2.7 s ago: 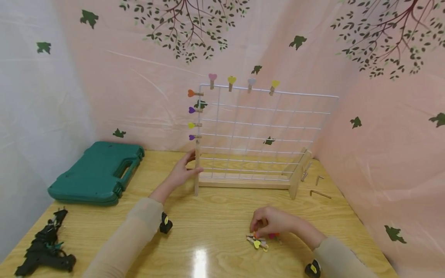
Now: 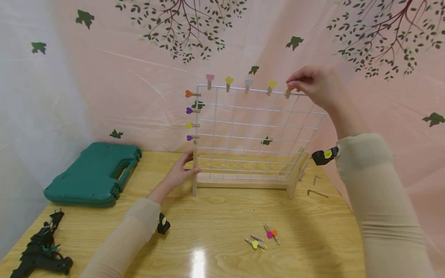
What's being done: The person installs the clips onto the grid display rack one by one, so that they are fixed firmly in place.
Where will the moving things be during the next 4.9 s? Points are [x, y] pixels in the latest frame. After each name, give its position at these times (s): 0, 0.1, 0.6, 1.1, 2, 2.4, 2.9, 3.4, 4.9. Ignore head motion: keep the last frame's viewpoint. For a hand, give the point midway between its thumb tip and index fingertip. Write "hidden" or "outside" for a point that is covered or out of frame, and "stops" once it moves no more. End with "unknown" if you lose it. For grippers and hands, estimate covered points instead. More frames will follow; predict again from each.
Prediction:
yellow heart clip: [253, 244] [253, 244] [253, 244] [253, 244] [253, 243] [249, 239] [258, 194] [277, 151] [314, 81]
right hand: [289, 83] [289, 84] [292, 83] [253, 164] [252, 245] [250, 240] [258, 196] [283, 153] [320, 78]

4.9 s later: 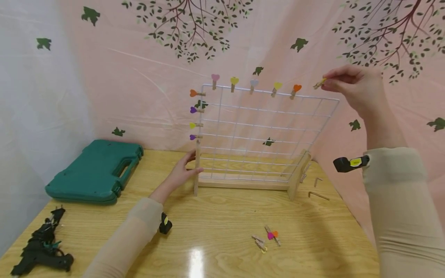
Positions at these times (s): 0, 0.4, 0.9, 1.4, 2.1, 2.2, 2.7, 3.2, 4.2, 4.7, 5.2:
yellow heart clip: [320, 83] [320, 84] [316, 89] [311, 94] stops
magenta heart clip: [270, 234] [270, 234] [270, 234] [270, 234] [270, 234] [270, 234] [270, 234] [268, 231] [279, 180] [330, 110] [337, 89]
right hand: [326, 80] [325, 80] [321, 85] [314, 91] [301, 135] [290, 154] [267, 220] [266, 231] [279, 182] [335, 106] [342, 82]

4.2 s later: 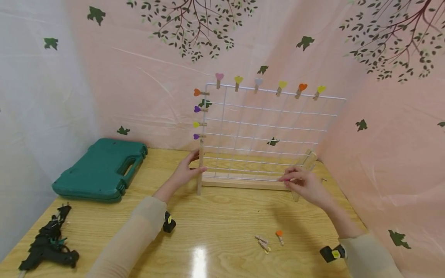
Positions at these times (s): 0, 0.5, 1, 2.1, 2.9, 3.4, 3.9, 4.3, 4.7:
magenta heart clip: [284, 180] [337, 110] [344, 88] [339, 93] stops
pale blue heart clip: [261, 239] [261, 239] [261, 239] [261, 239] [261, 239] [260, 237] [258, 239] [261, 222] [281, 192]
right hand: [283, 183] [342, 105] [349, 80] [345, 80] [265, 208] [260, 239] [259, 238] [262, 222] [281, 189]

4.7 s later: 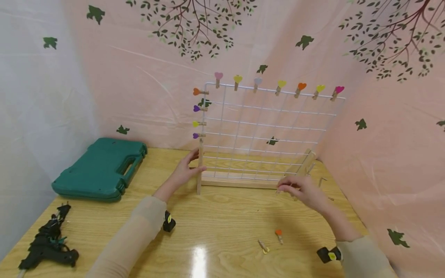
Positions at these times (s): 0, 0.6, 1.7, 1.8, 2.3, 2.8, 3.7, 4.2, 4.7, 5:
pale blue heart clip: [280, 191] [340, 128] [340, 113] stops
orange heart clip: [280, 235] [280, 235] [280, 235] [280, 235] [280, 235] [280, 235] [279, 233] [291, 187] [338, 130] [336, 129]
right hand: [280, 188] [344, 121] [350, 109] [353, 108] [306, 150] [281, 216] [278, 232] [291, 185] [342, 131] [342, 130]

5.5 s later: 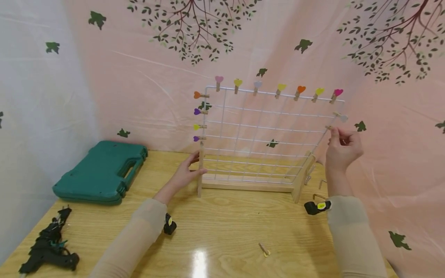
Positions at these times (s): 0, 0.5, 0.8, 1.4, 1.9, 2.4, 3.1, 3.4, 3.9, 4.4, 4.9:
yellow heart clip: [265, 249] [265, 249] [265, 249] [265, 249] [265, 249] [261, 244] [273, 193] [294, 169] [326, 147] [329, 144] [326, 143]
right hand: [336, 129] [336, 128] [332, 129] [263, 190] [258, 242] [259, 245] [272, 195] [294, 169] [325, 148] [332, 143] [329, 144]

